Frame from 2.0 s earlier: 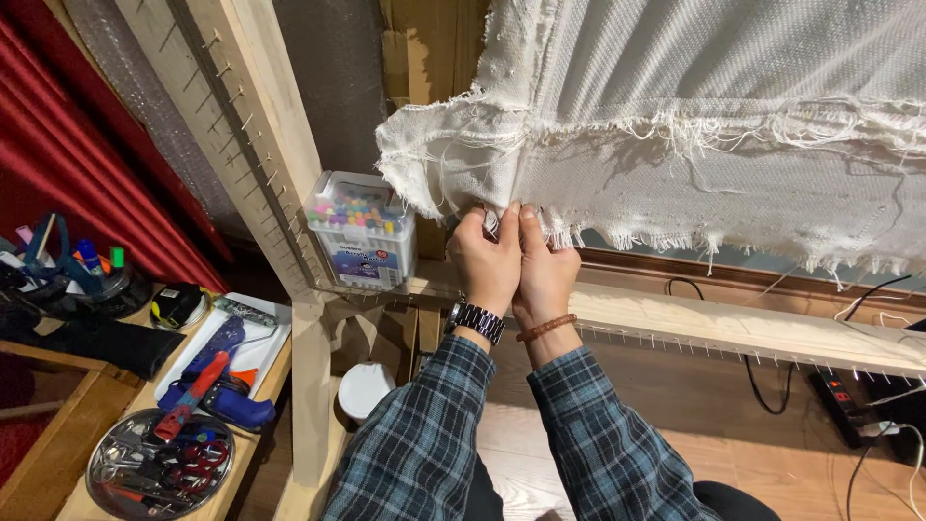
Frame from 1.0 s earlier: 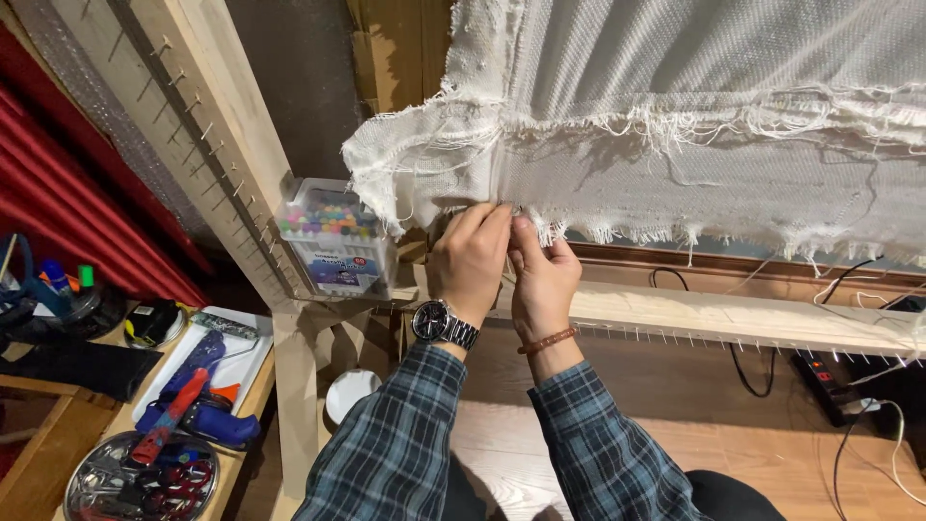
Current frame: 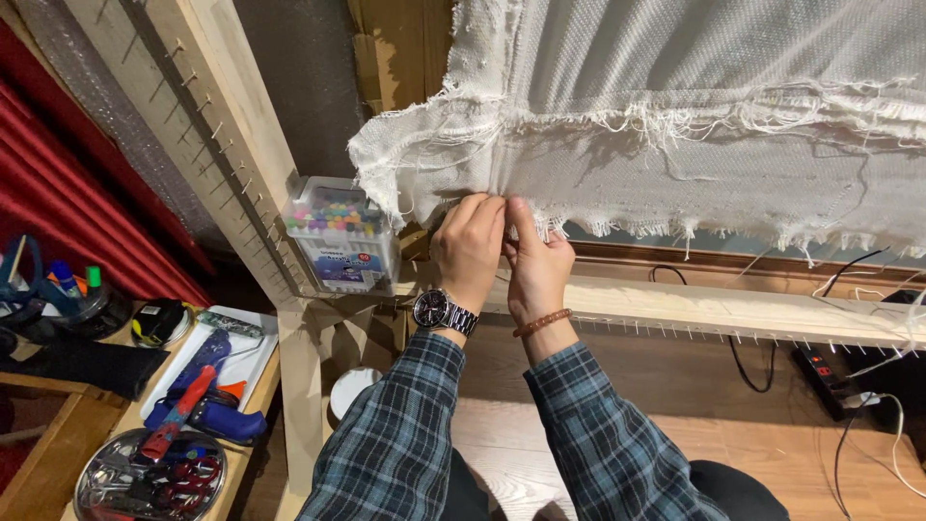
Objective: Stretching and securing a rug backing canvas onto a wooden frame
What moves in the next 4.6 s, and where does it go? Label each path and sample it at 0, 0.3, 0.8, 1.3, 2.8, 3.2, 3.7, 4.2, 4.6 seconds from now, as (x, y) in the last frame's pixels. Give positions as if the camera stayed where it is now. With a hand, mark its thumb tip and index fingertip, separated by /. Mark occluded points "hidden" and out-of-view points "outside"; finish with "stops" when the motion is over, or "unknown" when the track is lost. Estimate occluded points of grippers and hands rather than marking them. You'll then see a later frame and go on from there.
left hand: (501, 206)/(503, 201) (500, 205)/(504, 201) (500, 210)/(503, 204) (511, 210)/(504, 203) (521, 210)/(527, 199) (519, 212)/(526, 201) (522, 212)/(533, 202) (540, 214)/(547, 207) (542, 216)/(543, 212)
right hand: (508, 201)/(511, 217) (518, 216)/(515, 233) (521, 228)/(517, 236) (513, 214)/(511, 242) (543, 224)/(538, 260) (543, 234)/(531, 251) (543, 228)/(533, 234) (555, 214)/(559, 221) (558, 220)/(558, 225)

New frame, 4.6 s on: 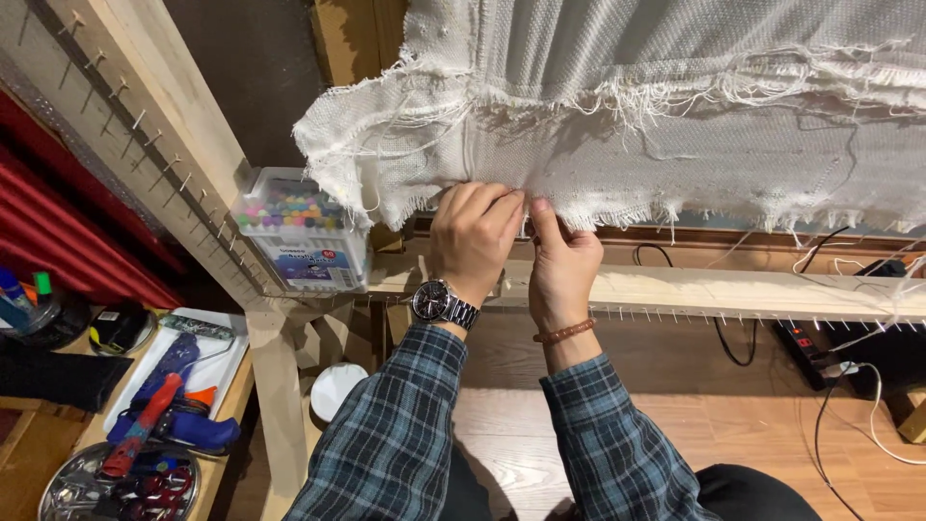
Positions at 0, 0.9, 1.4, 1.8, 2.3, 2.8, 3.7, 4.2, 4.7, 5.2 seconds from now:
white frayed rug backing canvas: (631, 101) (629, 111) (629, 104) (624, 106) (626, 108) (620, 105) (619, 114) stops
left hand: (518, 200)/(519, 196) (515, 201)/(518, 199) (525, 203)/(521, 192) (535, 200)/(536, 196) (531, 196)/(534, 194) (553, 205)/(550, 190) (553, 202)/(554, 197) (583, 206)/(586, 199) stops
right hand: (535, 204)/(536, 209) (543, 223)/(543, 220) (538, 207)/(537, 220) (552, 202)/(553, 218) (561, 203)/(558, 210) (559, 211)/(561, 213) (584, 221)/(574, 235) (603, 217)/(601, 227) (601, 219)/(595, 230) (606, 223)/(596, 244)

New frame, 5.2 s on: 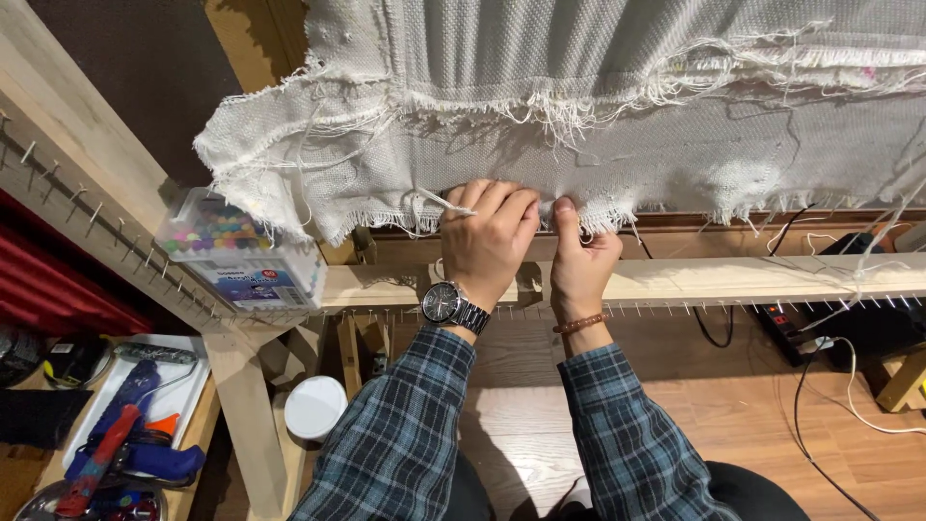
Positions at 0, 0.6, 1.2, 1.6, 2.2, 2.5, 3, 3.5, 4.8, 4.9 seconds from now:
left hand: (533, 201)/(534, 196) (552, 202)/(555, 197) (555, 195)/(555, 195) (561, 195)/(557, 192) (579, 197)/(578, 196) (574, 195)/(573, 197) (575, 197)/(576, 193) (603, 200)/(606, 191) (624, 199)/(627, 186) (624, 199)/(630, 190)
right hand: (565, 218)/(556, 240) (570, 220)/(573, 223) (583, 203)/(579, 227) (585, 205)/(579, 213) (599, 191)/(605, 199) (598, 202)/(601, 212) (600, 201)/(600, 209) (624, 203)/(624, 207) (650, 205)/(652, 201) (648, 202)/(649, 203)

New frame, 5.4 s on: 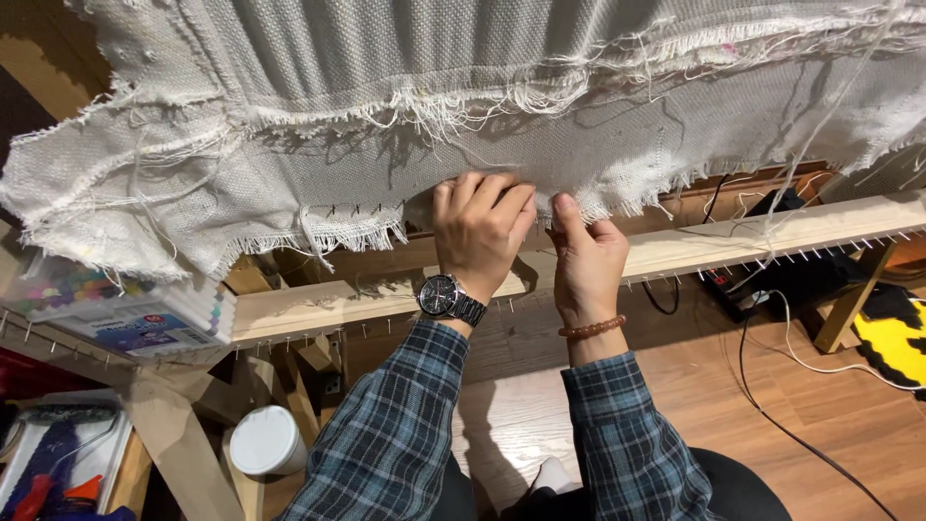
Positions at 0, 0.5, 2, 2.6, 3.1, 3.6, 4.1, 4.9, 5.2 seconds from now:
white frayed rug backing canvas: (440, 109) (440, 107) (435, 106) (438, 107) (444, 108) (471, 104) stops
left hand: (528, 190)/(527, 192) (530, 190)/(528, 190) (553, 185)/(550, 186) (558, 184)/(551, 186) (568, 188)/(565, 185) (576, 183)/(572, 184) (579, 179)/(569, 182) (600, 180)/(599, 180) (598, 179)/(597, 181)
right hand: (562, 201)/(564, 226) (559, 195)/(562, 220) (572, 186)/(573, 192) (579, 198)/(576, 201) (578, 187)/(582, 194) (603, 189)/(597, 216) (594, 185)/(591, 225) (614, 180)/(615, 192) (619, 188)/(617, 195)

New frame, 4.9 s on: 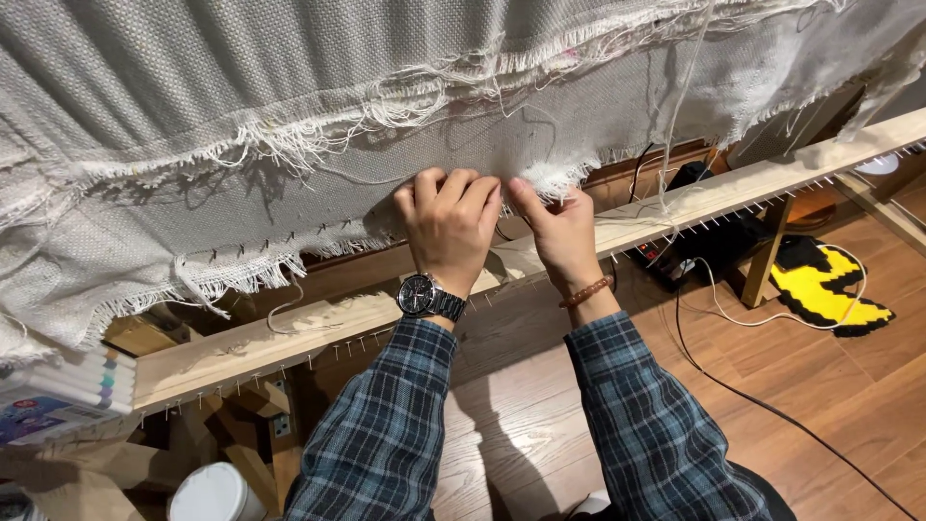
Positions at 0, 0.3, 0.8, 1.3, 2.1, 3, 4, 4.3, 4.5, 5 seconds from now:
left hand: (493, 185)/(493, 185) (491, 185)/(491, 186) (506, 182)/(506, 178) (512, 178)/(509, 180) (531, 177)/(532, 173) (511, 179)/(510, 180) (506, 181)/(507, 182) (504, 183)/(505, 184) (503, 183)/(504, 185) (507, 179)/(508, 173)
right hand: (508, 183)/(512, 194) (517, 190)/(518, 197) (523, 186)/(524, 194) (538, 182)/(533, 199) (554, 175)/(549, 186) (527, 179)/(532, 183) (531, 184)/(531, 192) (530, 183)/(534, 185) (530, 182)/(535, 181) (536, 186)/(536, 193)

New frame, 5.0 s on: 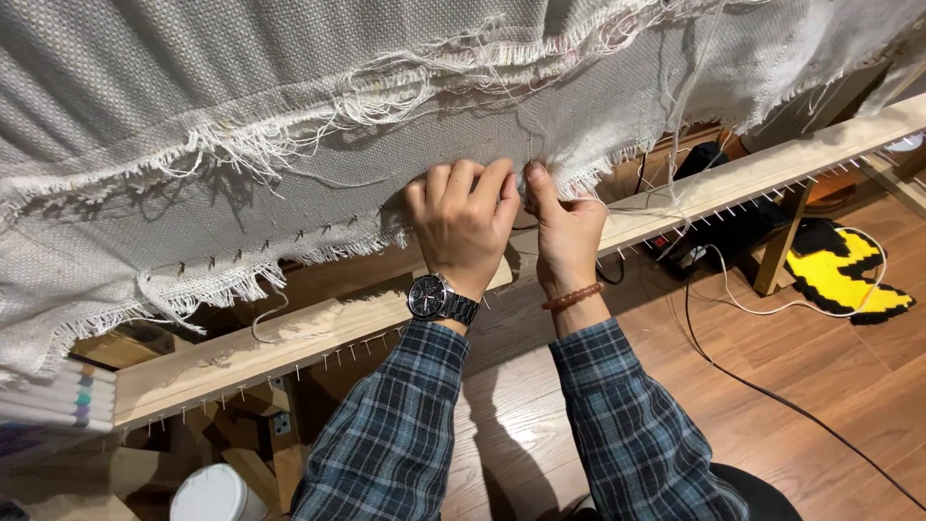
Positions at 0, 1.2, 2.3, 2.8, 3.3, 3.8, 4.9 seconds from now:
white frayed rug backing canvas: (339, 124) (350, 122) (362, 123) (371, 118) (379, 110) stops
left hand: (504, 173)/(505, 166) (529, 168)/(527, 168) (557, 163)/(558, 158) (561, 158)/(555, 162) (564, 160)/(562, 154) (573, 156)/(570, 158) (589, 156)/(596, 142)
right hand: (537, 179)/(537, 185) (564, 176)/(558, 182) (582, 152)/(578, 156) (583, 160)/(582, 165) (580, 151)/(583, 160) (597, 154)/(598, 168) (610, 149)/(612, 165)

